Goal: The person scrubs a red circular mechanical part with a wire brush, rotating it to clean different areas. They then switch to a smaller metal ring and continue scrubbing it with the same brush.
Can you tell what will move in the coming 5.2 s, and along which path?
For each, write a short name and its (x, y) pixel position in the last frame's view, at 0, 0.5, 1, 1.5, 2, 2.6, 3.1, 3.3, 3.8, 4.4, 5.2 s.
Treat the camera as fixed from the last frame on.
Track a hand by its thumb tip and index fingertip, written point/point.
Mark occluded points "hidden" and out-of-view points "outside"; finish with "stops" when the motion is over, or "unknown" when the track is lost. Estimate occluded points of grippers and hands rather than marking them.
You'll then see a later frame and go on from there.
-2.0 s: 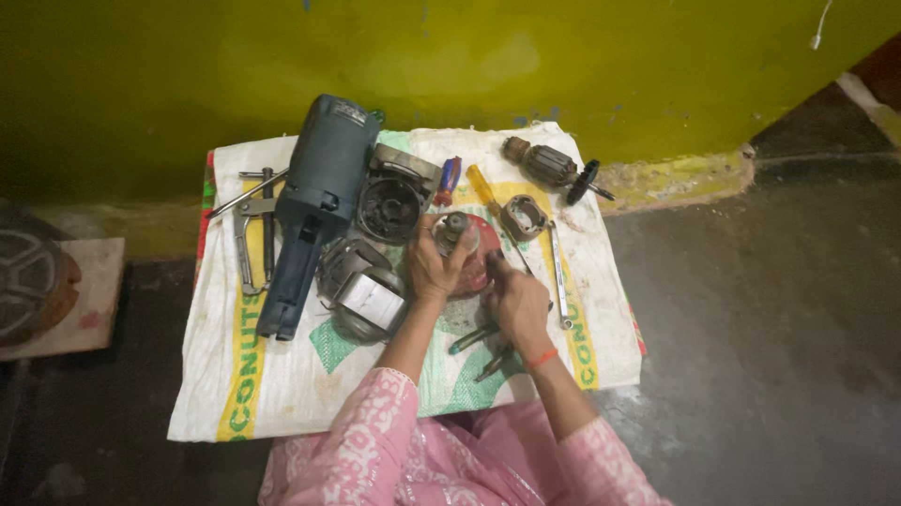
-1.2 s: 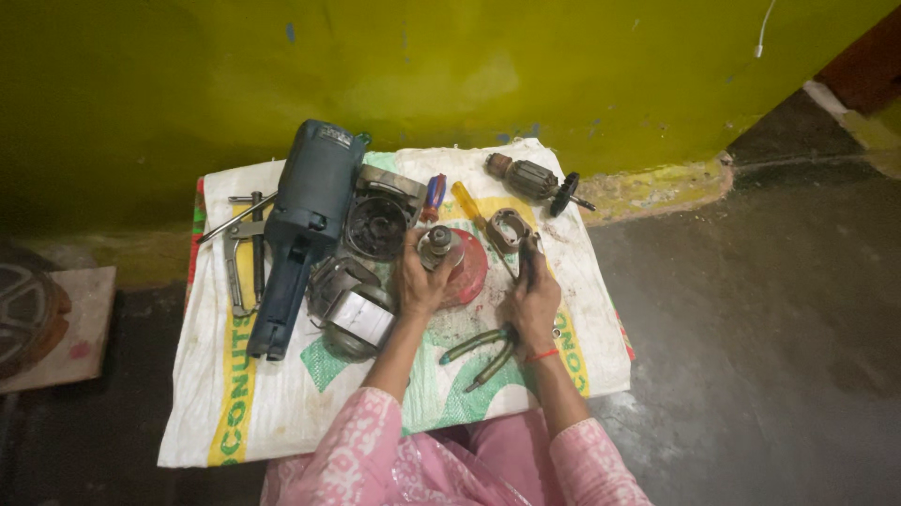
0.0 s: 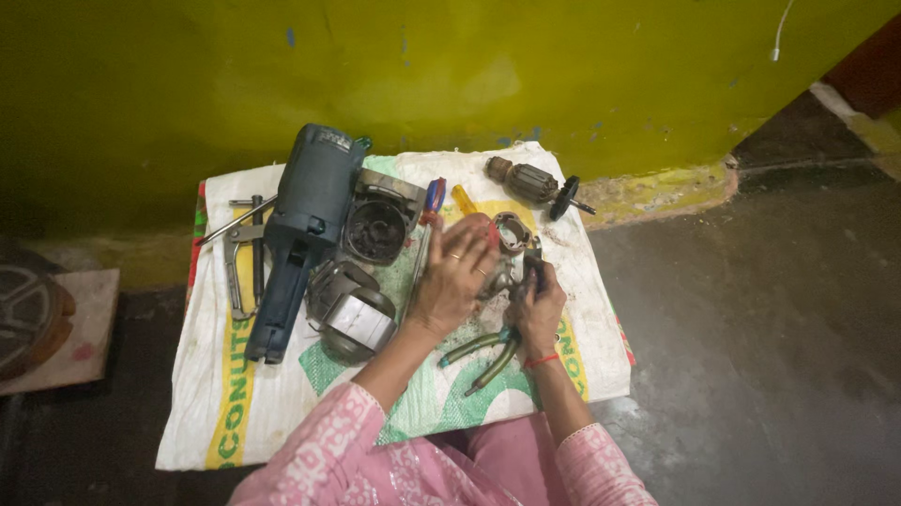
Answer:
red circular flange with metal hub and shaft: (473, 250) (464, 245) (473, 261) (482, 266) (486, 265) (478, 266) stops
small dark abrasive scrubber: (532, 268) (532, 270) (534, 261) (524, 274) (516, 267) (509, 273) (535, 272) (506, 263) (500, 263) (503, 270) (509, 256)
left hand: (475, 276)/(496, 248) (429, 231)/(455, 221) (445, 249)/(467, 246) (481, 251)/(444, 221) (497, 222)/(489, 224) (481, 227)/(474, 221) (480, 226)/(473, 222) (480, 225)/(475, 223) (482, 224)/(476, 222) (477, 228)/(470, 225) (478, 224)/(466, 224)
right hand: (532, 271)/(527, 264) (531, 272)/(527, 263) (535, 275)/(543, 252) (520, 274)/(523, 274) (508, 257)/(514, 265) (495, 256)/(498, 257) (516, 255)/(513, 266) (493, 254)/(505, 244) (485, 254)/(491, 252) (491, 272)/(496, 256) (490, 253)/(492, 261)

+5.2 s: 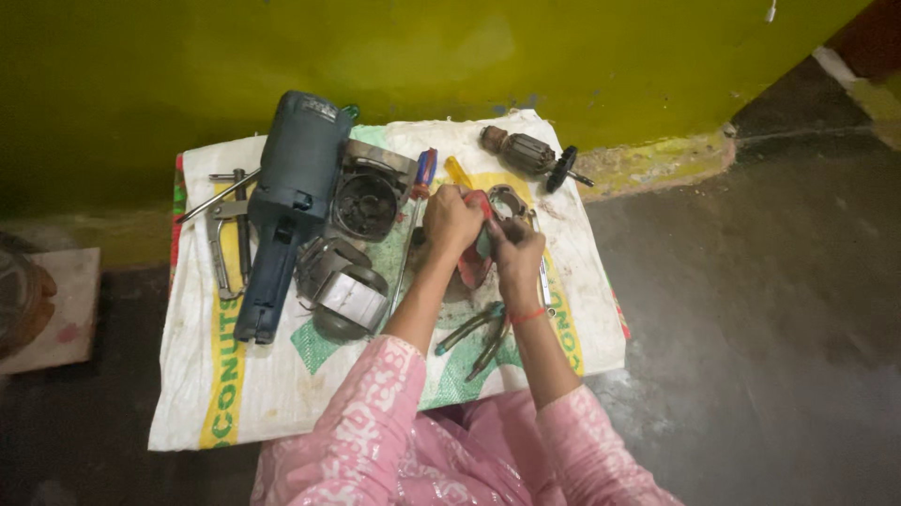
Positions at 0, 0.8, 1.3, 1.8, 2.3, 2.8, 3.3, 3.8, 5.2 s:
small dark abrasive scrubber: (511, 231) (515, 255) (517, 255) (500, 238) (504, 236) (505, 240) (502, 251) (503, 247) (519, 252)
right hand: (492, 227)/(493, 236) (495, 248)/(502, 242) (501, 246)/(499, 245) (484, 230)/(489, 225) (488, 230)/(490, 226) (491, 232)/(492, 227) (492, 230)/(496, 226) (492, 233)/(494, 240) (503, 240)/(493, 238)

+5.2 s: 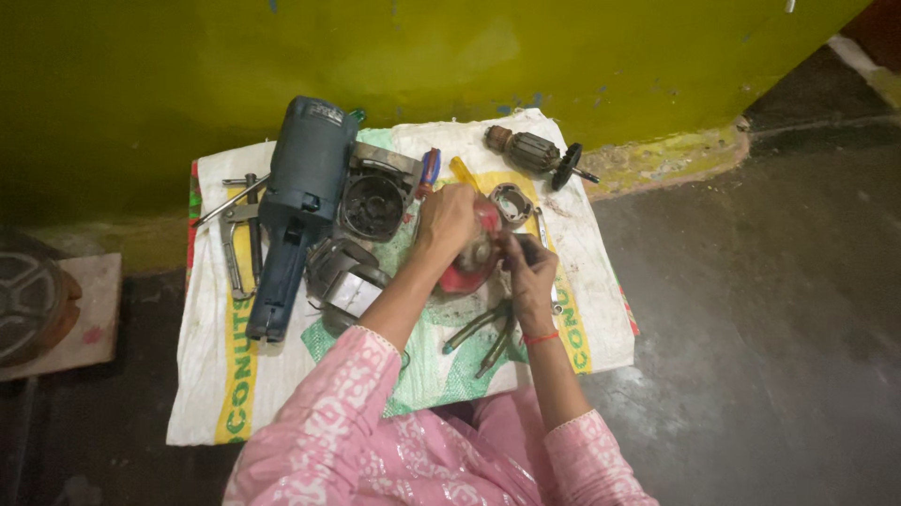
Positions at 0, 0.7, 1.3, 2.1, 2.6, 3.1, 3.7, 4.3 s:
red circular flange with metal hub and shaft: (472, 247) (477, 244) (482, 237) stops
small dark abrasive scrubber: (525, 250) (522, 254) (502, 248) (502, 252) (505, 237) stops
left hand: (477, 207)/(471, 206) (495, 201)/(482, 200) (487, 209)/(473, 200) stops
right hand: (508, 238)/(500, 236) (508, 244)/(498, 243) (493, 248)/(494, 232) (495, 236)/(498, 227) stops

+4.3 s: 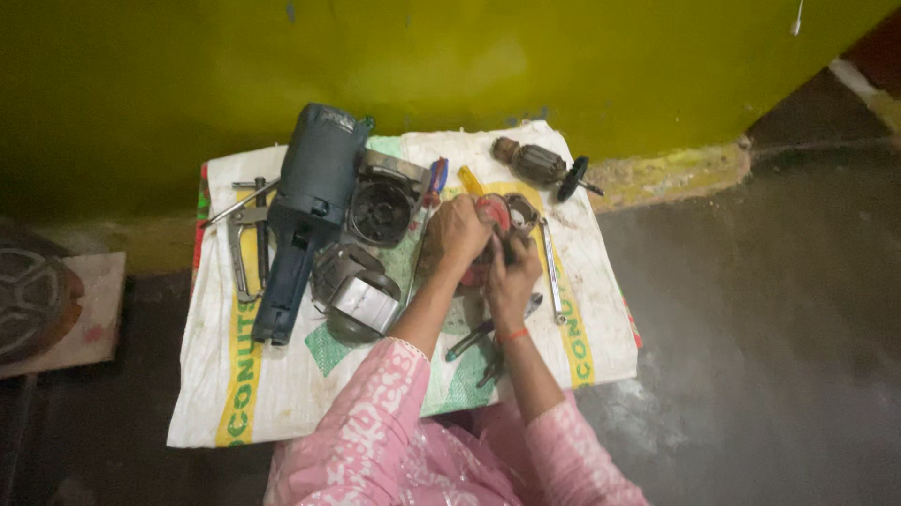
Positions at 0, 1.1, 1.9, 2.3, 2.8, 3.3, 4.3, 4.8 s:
small dark abrasive scrubber: (505, 246) (501, 255) (514, 247) (539, 251) (518, 237) (511, 252) (514, 232) (508, 258)
right hand: (493, 246)/(500, 243) (492, 239)/(501, 229) (494, 242)/(496, 234) (528, 242)/(531, 239) (501, 231)/(504, 230) (500, 228)/(505, 232) (499, 234)/(501, 233) (501, 228)/(506, 228)

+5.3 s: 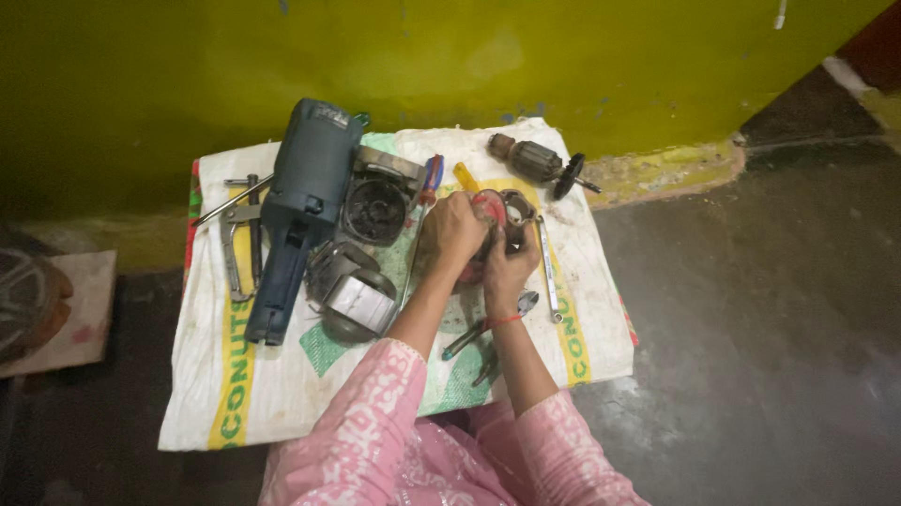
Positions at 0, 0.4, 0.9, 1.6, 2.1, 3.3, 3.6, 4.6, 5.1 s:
red circular flange with metal hub and shaft: (481, 236) (479, 236) (480, 240) (482, 238) (480, 236) (462, 258) stops
small dark abrasive scrubber: (512, 238) (514, 231) (508, 251) (531, 259) (507, 248) (510, 263) (503, 258) (499, 245) (492, 247)
left hand: (485, 208)/(475, 204) (480, 209)/(468, 207) (486, 217)/(467, 209) (481, 201)/(467, 207) (478, 208)/(471, 205) (476, 214)/(471, 211) (480, 213)/(469, 215) (490, 208)/(463, 231) (491, 210)/(461, 235)
right hand: (498, 230)/(501, 234) (496, 230)/(500, 228) (495, 228)/(500, 229) (515, 248)/(521, 256) (493, 239)/(498, 243) (492, 248)/(496, 250) (481, 249)/(488, 252) (475, 249)/(491, 237) (476, 250)/(487, 234)

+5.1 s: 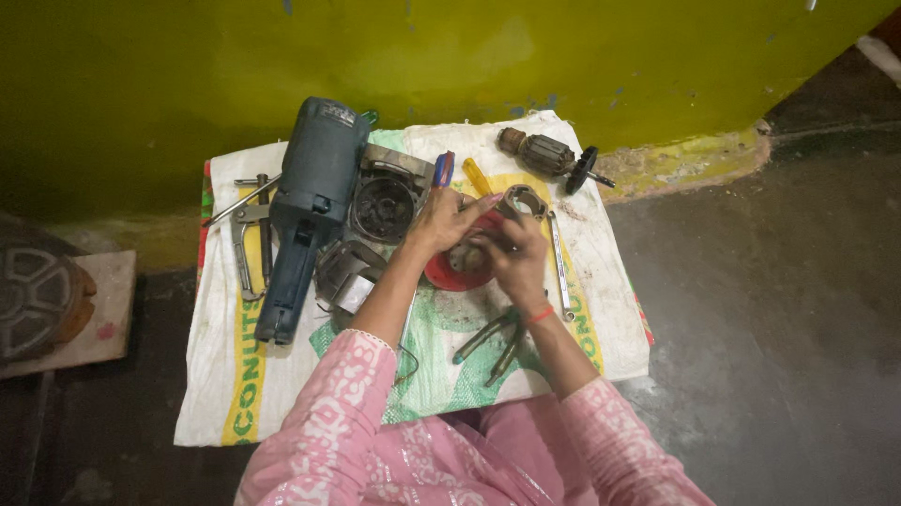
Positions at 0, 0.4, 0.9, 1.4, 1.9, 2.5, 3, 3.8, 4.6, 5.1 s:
small dark abrasive scrubber: (498, 239) (498, 233) (491, 230) (490, 229) (489, 230) (495, 235) (502, 233) (480, 229) (504, 241) (500, 238)
left hand: (496, 201)/(467, 227) (494, 199)/(472, 221) (491, 197)/(466, 220) (491, 196)/(463, 219) (490, 194)/(455, 166) (490, 194)/(467, 218) (493, 193)/(452, 163) (489, 193)/(466, 213) (491, 195)/(449, 162) (487, 191)/(463, 215)
right hand: (482, 242)/(493, 226) (479, 240)/(494, 228) (474, 240)/(482, 224) (472, 237)/(483, 225) (471, 240)/(479, 226) (512, 242)/(510, 232) (494, 244)/(507, 219) (474, 235)/(475, 221) (483, 242)/(490, 224) (483, 242)/(484, 217)

